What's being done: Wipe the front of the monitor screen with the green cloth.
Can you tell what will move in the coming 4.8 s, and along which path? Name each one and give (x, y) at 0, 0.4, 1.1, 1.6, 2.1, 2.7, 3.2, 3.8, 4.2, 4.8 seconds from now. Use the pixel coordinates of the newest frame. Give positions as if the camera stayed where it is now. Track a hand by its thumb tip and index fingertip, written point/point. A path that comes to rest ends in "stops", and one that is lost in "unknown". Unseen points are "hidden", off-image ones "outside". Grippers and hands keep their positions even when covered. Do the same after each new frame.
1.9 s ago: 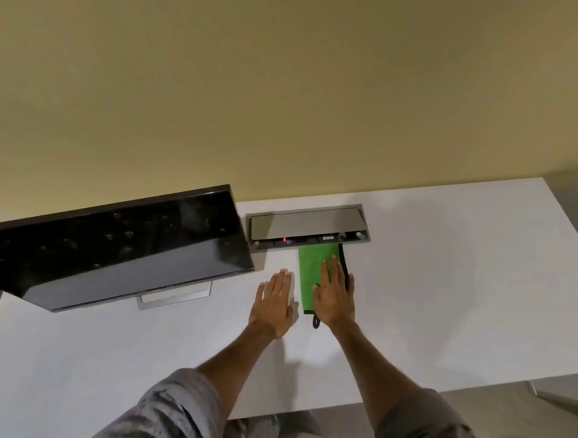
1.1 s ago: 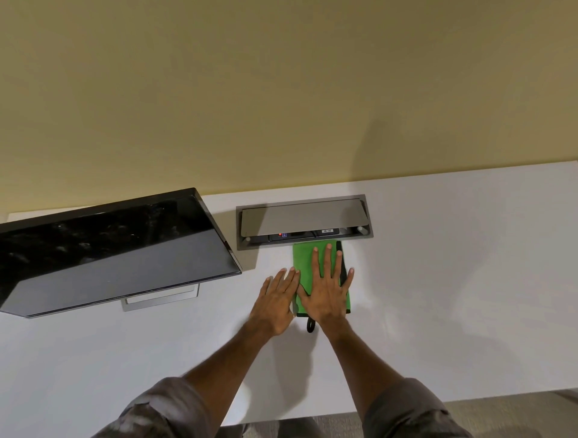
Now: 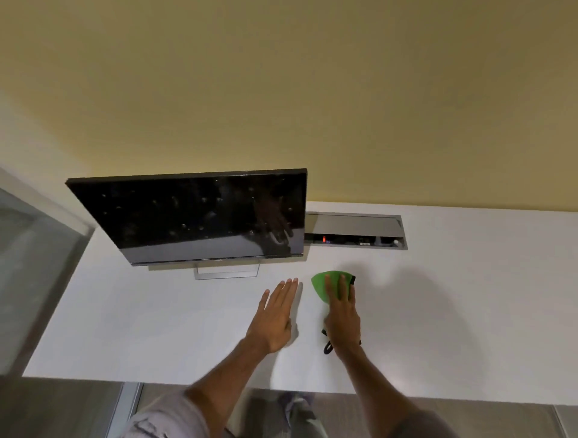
green cloth with black trim: (335, 296) (275, 308) (87, 206) (72, 173) (73, 164) (112, 169) (128, 185) (107, 188) (162, 164) (197, 182)
left hand: (286, 316)/(291, 281) (200, 327)/(206, 288) (69, 252)/(36, 202) (83, 242)/(62, 193) (87, 241)/(60, 192) (59, 213)/(38, 173) (65, 209)/(57, 176) (67, 211)/(58, 180) (76, 198)/(76, 169) (74, 198)/(86, 175)
right hand: (337, 320)/(328, 279) (277, 335)/(267, 287) (133, 240)/(68, 185) (86, 204)/(55, 163) (84, 197)/(52, 144) (115, 204)/(97, 151) (133, 218)/(120, 171) (119, 224)/(98, 173) (158, 196)/(146, 144) (199, 213)/(193, 170)

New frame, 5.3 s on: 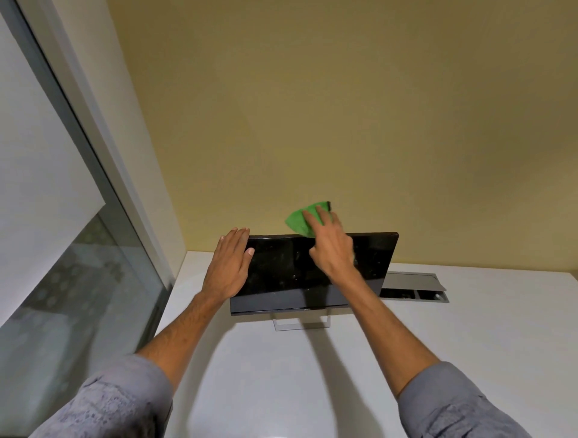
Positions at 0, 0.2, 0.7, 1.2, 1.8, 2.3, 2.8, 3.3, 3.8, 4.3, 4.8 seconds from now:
green cloth with black trim: (316, 226) (303, 239) (380, 239) (287, 237) (378, 239) (335, 234) (255, 242) (257, 249) (255, 252) (258, 263) (269, 260)
left hand: (248, 248)/(244, 231) (247, 250)/(243, 231) (250, 249)/(244, 229) (252, 251)/(243, 231) (250, 250)/(245, 229) (222, 248)/(227, 230) (218, 239)/(228, 231) (219, 237)/(226, 231) (217, 226)/(228, 232) (216, 230)/(229, 235) (219, 237)/(228, 234)
right hand: (322, 248)/(309, 213) (301, 264)/(297, 231) (375, 257)/(377, 234) (289, 261)/(278, 226) (375, 258)/(373, 228) (329, 264)/(330, 224) (275, 260)/(240, 230) (267, 261)/(236, 242) (264, 269)/(230, 249) (269, 274)/(234, 259) (282, 285)/(262, 244)

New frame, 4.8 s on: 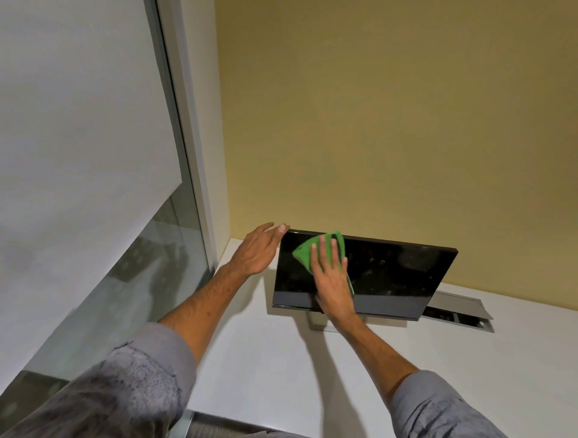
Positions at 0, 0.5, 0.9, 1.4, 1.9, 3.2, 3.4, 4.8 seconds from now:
green cloth with black trim: (323, 258) (301, 257) (358, 265) (324, 253) (389, 262) (407, 271) (398, 264) (386, 263)
left hand: (282, 228)/(286, 226) (278, 230)/(285, 227) (278, 231)/(285, 225) (301, 239)/(302, 226) (305, 241)/(303, 227) (313, 244)/(304, 228) (318, 244)/(312, 226) (328, 247)/(327, 230)
right hand: (332, 285)/(319, 242) (308, 280)/(284, 241) (351, 294)/(362, 248) (329, 280)/(307, 239) (381, 286)/(394, 246) (398, 295)/(416, 257) (391, 290)/(404, 248) (394, 291)/(381, 252)

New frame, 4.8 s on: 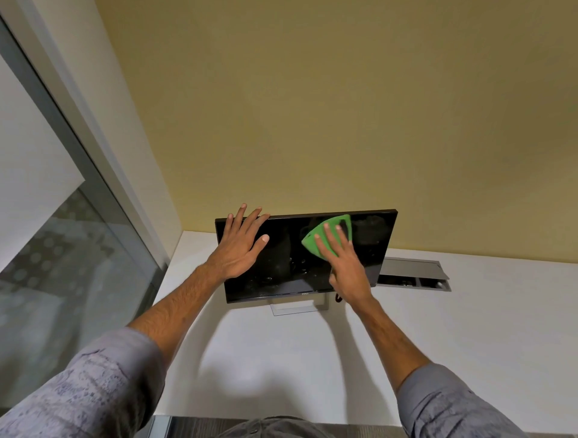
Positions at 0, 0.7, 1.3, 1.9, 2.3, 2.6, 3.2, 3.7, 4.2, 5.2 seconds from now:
green cloth with black trim: (331, 242) (380, 241) (376, 237) (292, 245) (319, 243) (362, 240) (322, 239) (258, 247) (251, 236) (253, 245)
left hand: (265, 234)/(265, 214) (265, 237)/(266, 215) (266, 238)/(265, 216) (270, 241)/(267, 215) (269, 239)/(267, 215) (269, 239)/(267, 217) (229, 234)/(229, 216) (217, 224)/(221, 217) stops
right hand: (341, 269)/(324, 232) (375, 252)/(394, 223) (370, 256)/(385, 219) (294, 278)/(274, 242) (326, 269)/(317, 227) (357, 259)/(374, 224) (320, 271)/(321, 225) (261, 283)/(238, 241) (263, 263)/(229, 229) (263, 260)/(227, 244)

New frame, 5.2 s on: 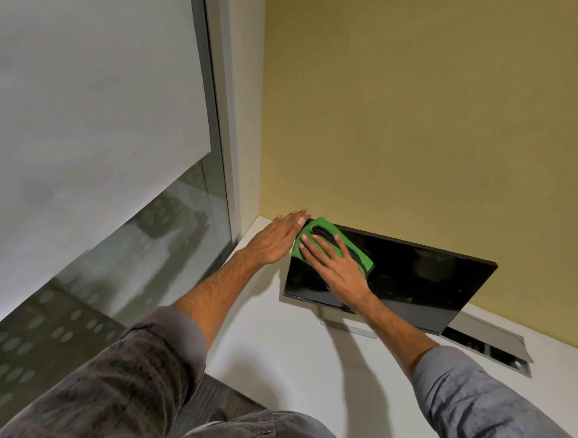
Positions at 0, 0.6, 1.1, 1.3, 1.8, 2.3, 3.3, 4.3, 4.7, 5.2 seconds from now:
green cloth with black trim: (330, 249) (326, 308) (320, 261) (315, 283) (315, 303) (322, 264) (342, 264) (330, 282) (341, 328) (342, 267)
left hand: (303, 220)/(308, 214) (304, 225)/(305, 215) (304, 225)/(305, 215) (304, 226)/(305, 216) (304, 227)/(305, 217) (304, 226)/(305, 216) (320, 232)/(324, 213) (328, 245)/(329, 222) stops
right hand: (333, 267)/(307, 241) (326, 324)/(296, 311) (321, 281)/(293, 256) (317, 301)/(286, 277) (316, 317)/(285, 303) (328, 283)/(296, 260) (349, 296)/(326, 259) (332, 317)/(319, 272) (341, 346)/(329, 306) (340, 300)/(332, 256)

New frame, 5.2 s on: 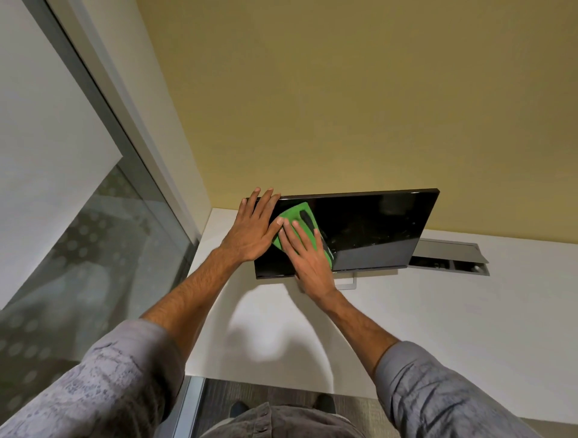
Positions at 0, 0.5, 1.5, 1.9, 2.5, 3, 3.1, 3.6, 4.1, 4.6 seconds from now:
green cloth with black trim: (301, 234) (321, 276) (321, 258) (335, 293) (327, 227) (347, 290) (347, 296) (325, 230) (339, 265) (333, 233)
left hand: (279, 217)/(275, 195) (278, 216)/(274, 194) (286, 226)/(275, 194) (282, 239)/(275, 195) (278, 244)/(275, 196) stops
right hand: (308, 266)/(288, 227) (330, 299)/(311, 265) (325, 287)/(312, 245) (339, 310)/(326, 274) (323, 260)/(322, 216) (338, 307)/(340, 270) (341, 313)/(342, 276) (334, 261)/(320, 221) (339, 294)/(335, 251) (327, 267)/(327, 222)

